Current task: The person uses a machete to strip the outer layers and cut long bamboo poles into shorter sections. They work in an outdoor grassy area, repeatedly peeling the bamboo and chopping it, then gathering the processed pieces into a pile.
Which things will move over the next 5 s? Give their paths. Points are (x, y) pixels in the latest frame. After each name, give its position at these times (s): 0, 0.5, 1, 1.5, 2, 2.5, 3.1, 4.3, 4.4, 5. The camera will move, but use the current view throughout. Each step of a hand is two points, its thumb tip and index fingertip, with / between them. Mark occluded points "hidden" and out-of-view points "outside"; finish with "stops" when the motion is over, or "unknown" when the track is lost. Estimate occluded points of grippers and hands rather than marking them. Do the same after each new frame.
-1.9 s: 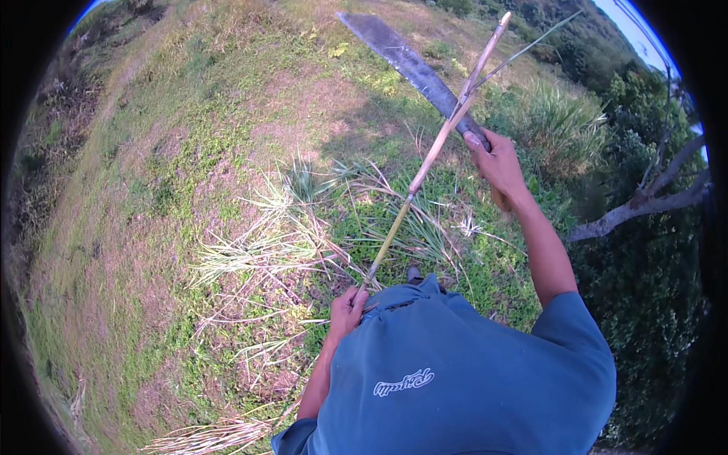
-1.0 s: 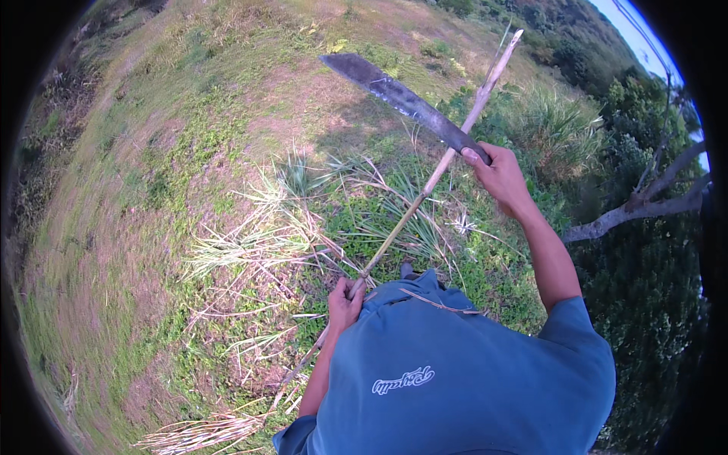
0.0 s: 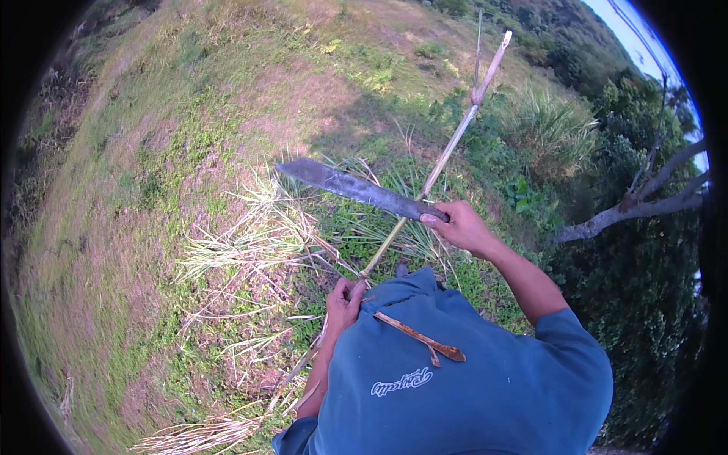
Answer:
machete with wooden handle: (378, 197) (473, 72) (463, 80) (431, 106) (434, 115) (440, 129) (452, 108) (514, 86) (516, 82) (551, 55)
long thin bamboo pole: (392, 235) (392, 230) (391, 232) (391, 235) (391, 238) (392, 239) (390, 237) (406, 218) stops
right hand: (424, 219)/(434, 224) (499, 111)/(505, 131) (496, 117)/(504, 132) (465, 142)/(475, 153) (462, 148)/(468, 162) (467, 165)/(477, 180) (475, 141)/(485, 155) (507, 130)/(509, 139) (513, 127)/(514, 136) (552, 80)/(539, 93)

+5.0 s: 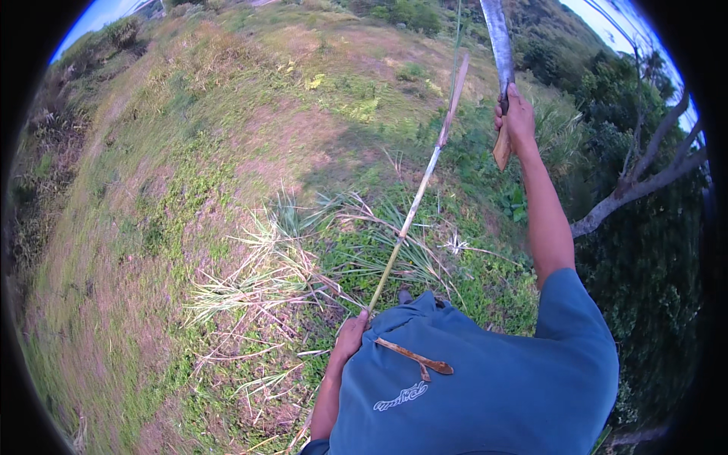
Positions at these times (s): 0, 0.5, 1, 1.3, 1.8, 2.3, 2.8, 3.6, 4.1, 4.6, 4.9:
machete with wooden handle: (504, 59) (465, 86) (427, 146) (457, 112) (464, 77) (470, 57) (472, 77) (454, 97) (440, 114) (475, 80) (460, 87)
long thin bamboo pole: (396, 250) (399, 257) (400, 258) (397, 262) (389, 258) (390, 258) (389, 256) (396, 266) stops
left hand: (363, 311)/(364, 334) (365, 312)/(367, 336) (362, 315)/(371, 334) (362, 314)/(367, 337) (365, 321)/(368, 328) stops
right hand: (509, 85)/(499, 101) (481, 105)/(480, 126) (455, 164)/(463, 184) (476, 131)/(477, 151) (486, 97)/(491, 119) (493, 76)/(499, 98) (497, 100)/(502, 122) (478, 121)/(483, 140) (468, 131)/(476, 151) (496, 103)/(502, 124) (482, 108)/(490, 128)

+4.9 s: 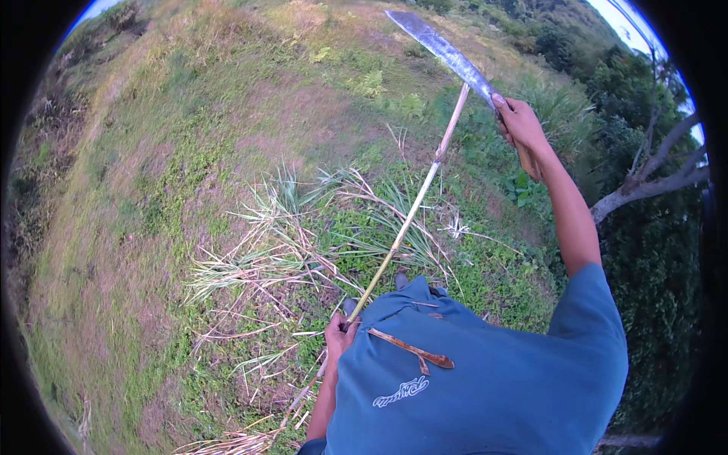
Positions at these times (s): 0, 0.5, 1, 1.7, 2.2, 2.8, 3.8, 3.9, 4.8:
machete with wooden handle: (469, 73) (454, 87) (456, 93) (418, 150) (464, 86) (429, 150) (429, 157) (453, 107) (485, 86)
left hand: (358, 318)/(346, 327) (359, 318)/(351, 325) (355, 317)/(352, 312) (352, 315)/(350, 311) (353, 319)/(351, 318) (356, 318)/(351, 323) (365, 314)/(356, 317) (367, 316)/(356, 320) (369, 312)/(372, 316)
right hand: (492, 98)/(500, 120) (479, 111)/(483, 130) (484, 113)/(494, 135) (450, 163)/(462, 177) (488, 104)/(498, 125) (463, 160)/(475, 171) (465, 168)/(481, 184) (485, 125)/(494, 146) (509, 112)/(512, 133)

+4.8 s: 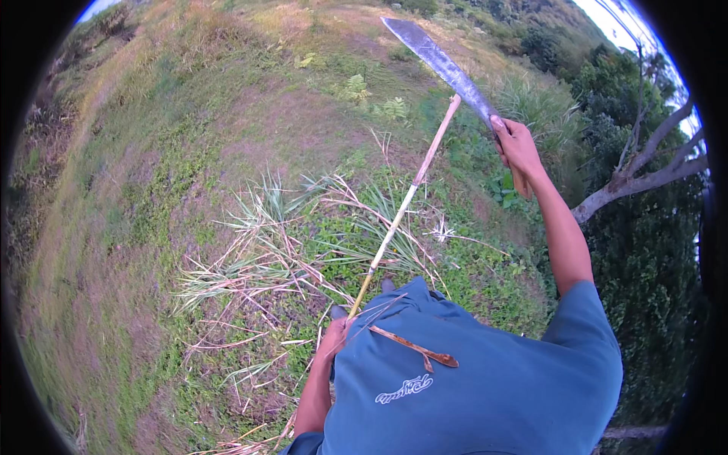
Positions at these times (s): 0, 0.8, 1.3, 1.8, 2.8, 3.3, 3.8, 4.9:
machete with wooden handle: (468, 90) (399, 173) (432, 114) (407, 174) (470, 92) (458, 93) (432, 140) (478, 86)
long thin bamboo pole: (377, 260) (374, 264) (374, 267) (377, 270) (377, 267) (375, 268) (359, 283) (389, 270)
left hand: (355, 321)/(357, 324) (356, 317)/(350, 323) (348, 317)/(346, 319) (353, 316)/(356, 322) (354, 316)/(356, 326) (347, 310)/(352, 329) (348, 296)/(353, 317) (379, 293)/(376, 295)
right hand: (493, 117)/(495, 138) (434, 184)/(444, 187) (464, 136)/(473, 145) (438, 191)/(449, 200) (486, 122)/(489, 144) (477, 120)/(480, 141) (434, 180)/(431, 188) (455, 117)/(458, 122)

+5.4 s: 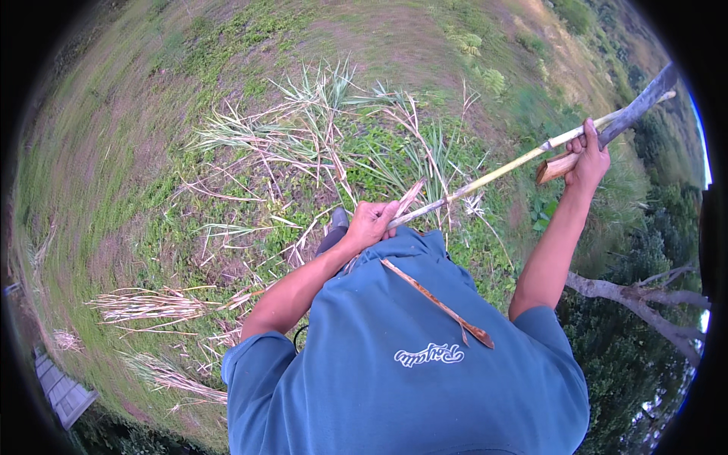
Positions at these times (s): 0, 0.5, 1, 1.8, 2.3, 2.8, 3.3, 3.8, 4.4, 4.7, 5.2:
machete with wooden handle: (620, 123) (628, 128) (625, 115) (614, 103) (606, 91) (602, 95) (606, 95) (607, 106) (648, 133) (643, 126) (502, 88)
long thin bamboo pole: (430, 207) (416, 207) (393, 211) (388, 209) (398, 201) (386, 208) (391, 211) (395, 202) (425, 201) (421, 169) (317, 34)
left hand: (399, 206)/(398, 224) (347, 205)/(342, 193) (343, 220)/(343, 217) (344, 236)/(342, 228) (324, 214)/(329, 217) (323, 229)/(323, 226) (336, 241)/(338, 235) (343, 230)/(344, 228) (322, 252)/(322, 253) (321, 235)/(317, 227) (272, 133)/(288, 129)
right hand: (588, 120)/(589, 130) (599, 121)/(593, 121) (596, 103)/(594, 112) (585, 89)/(587, 100) (576, 89)/(579, 101) (574, 89)/(577, 102) (585, 97)/(580, 102) (587, 98)/(580, 97) (632, 117)/(625, 111) (632, 113)/(616, 94) (463, 132)/(457, 119)

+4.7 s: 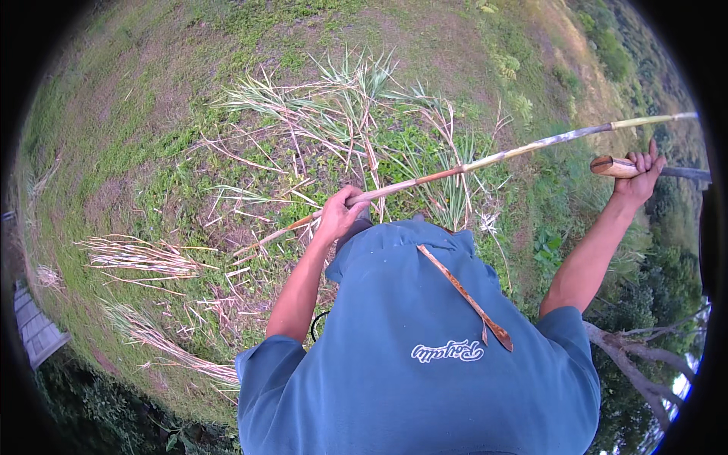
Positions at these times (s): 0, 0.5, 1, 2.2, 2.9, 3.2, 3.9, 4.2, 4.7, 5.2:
machete with wooden handle: (665, 172) (571, 111) (553, 98) hidden hidden outside (345, 152) (350, 199) (378, 209) (381, 224)
long thin bamboo pole: (478, 164) (448, 15) hidden hidden hidden outside (178, 86) (193, 226) (257, 315) (293, 373)
left hand: (368, 203)/(364, 196) (384, 79)/(393, 84) unknown
right hand: (659, 159)/(650, 142) (537, 136)/(530, 126) (521, 129)/(510, 119) unknown

